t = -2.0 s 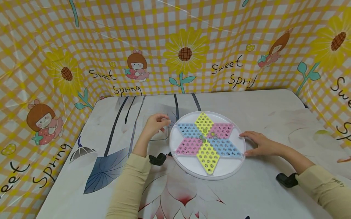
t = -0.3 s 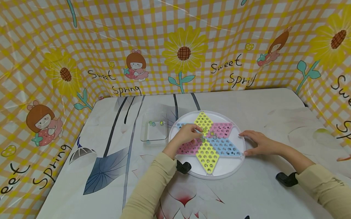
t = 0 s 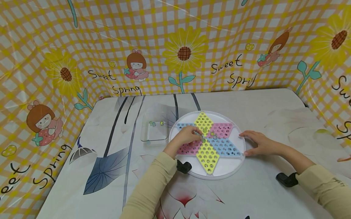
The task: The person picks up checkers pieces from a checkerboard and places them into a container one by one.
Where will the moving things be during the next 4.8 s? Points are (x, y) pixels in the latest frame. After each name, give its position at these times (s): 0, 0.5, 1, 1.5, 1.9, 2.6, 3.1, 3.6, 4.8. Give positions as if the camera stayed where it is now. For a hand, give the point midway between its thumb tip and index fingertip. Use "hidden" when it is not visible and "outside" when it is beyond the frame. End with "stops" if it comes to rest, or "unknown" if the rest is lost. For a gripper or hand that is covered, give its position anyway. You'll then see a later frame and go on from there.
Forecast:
green glass marble: (201, 137) (201, 137) (201, 137) (200, 137) (199, 135) (192, 131) (185, 127) (176, 123) (157, 124)
left hand: (211, 136) (210, 137) (210, 138) (210, 137) (209, 136) (202, 132) (195, 128) (188, 123) (168, 121)

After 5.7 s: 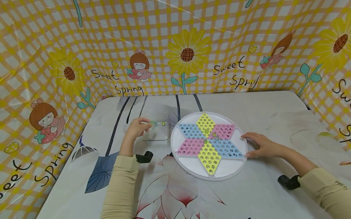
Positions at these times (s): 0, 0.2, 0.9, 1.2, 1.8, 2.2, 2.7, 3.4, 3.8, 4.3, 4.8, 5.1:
green glass marble: (151, 125) (162, 138) stops
green glass marble: (206, 142) (206, 142) (206, 142) (206, 142) (206, 142) (206, 142) (206, 141) (206, 141) (206, 141) (204, 138) (200, 133) (196, 131)
left hand: (161, 123) (161, 123) (182, 121) (194, 124) (209, 132) (216, 136) (216, 142) (215, 142) (215, 141) (213, 139) (210, 135) (206, 132)

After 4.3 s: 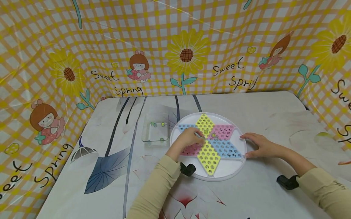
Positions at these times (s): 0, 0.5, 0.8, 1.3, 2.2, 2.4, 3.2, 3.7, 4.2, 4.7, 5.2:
green glass marble: (203, 138) (200, 134) (195, 132) (188, 126) (170, 122) (167, 122) (154, 124) (150, 126) (147, 127) (156, 139) (156, 139)
left hand: (212, 140) (209, 135) (205, 132) (197, 126) (181, 121) (178, 122) (166, 123) (161, 124) (159, 124) (164, 123) (186, 122)

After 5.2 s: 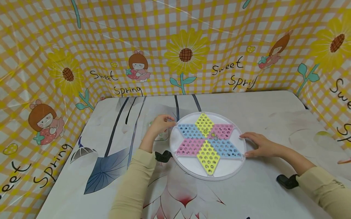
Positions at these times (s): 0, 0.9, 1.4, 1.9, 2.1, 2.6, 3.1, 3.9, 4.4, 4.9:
yellow glass marble: (206, 131) (206, 131) (206, 131) (206, 131) (206, 131) (205, 131) (199, 126) (188, 117) (178, 115) (169, 114)
left hand: (185, 122) (213, 128) (214, 130) (215, 131) (215, 132) (214, 131) (209, 127) (198, 117) (188, 115) (179, 114)

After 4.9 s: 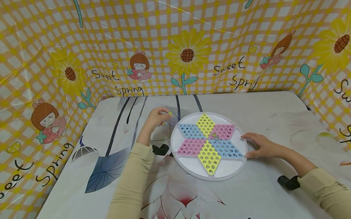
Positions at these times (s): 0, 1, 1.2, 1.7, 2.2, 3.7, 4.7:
yellow glass marble: (170, 114) (152, 119) (151, 120) (148, 122) (166, 135) stops
left hand: (180, 114) (164, 117) (162, 119) (158, 122) (162, 120) (220, 131) (227, 139)

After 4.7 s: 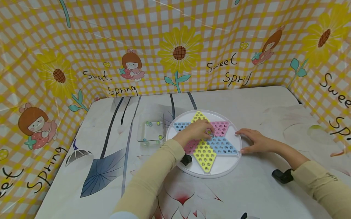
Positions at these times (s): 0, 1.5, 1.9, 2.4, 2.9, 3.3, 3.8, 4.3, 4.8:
clear whitish glass marble: (212, 135) (211, 127) (207, 123) (198, 119) (189, 117) (183, 116) (176, 114) (167, 114) (157, 115)
left hand: (221, 136) (221, 127) (216, 123) (207, 120) (200, 118) (194, 116) (187, 115) (178, 114) (167, 115)

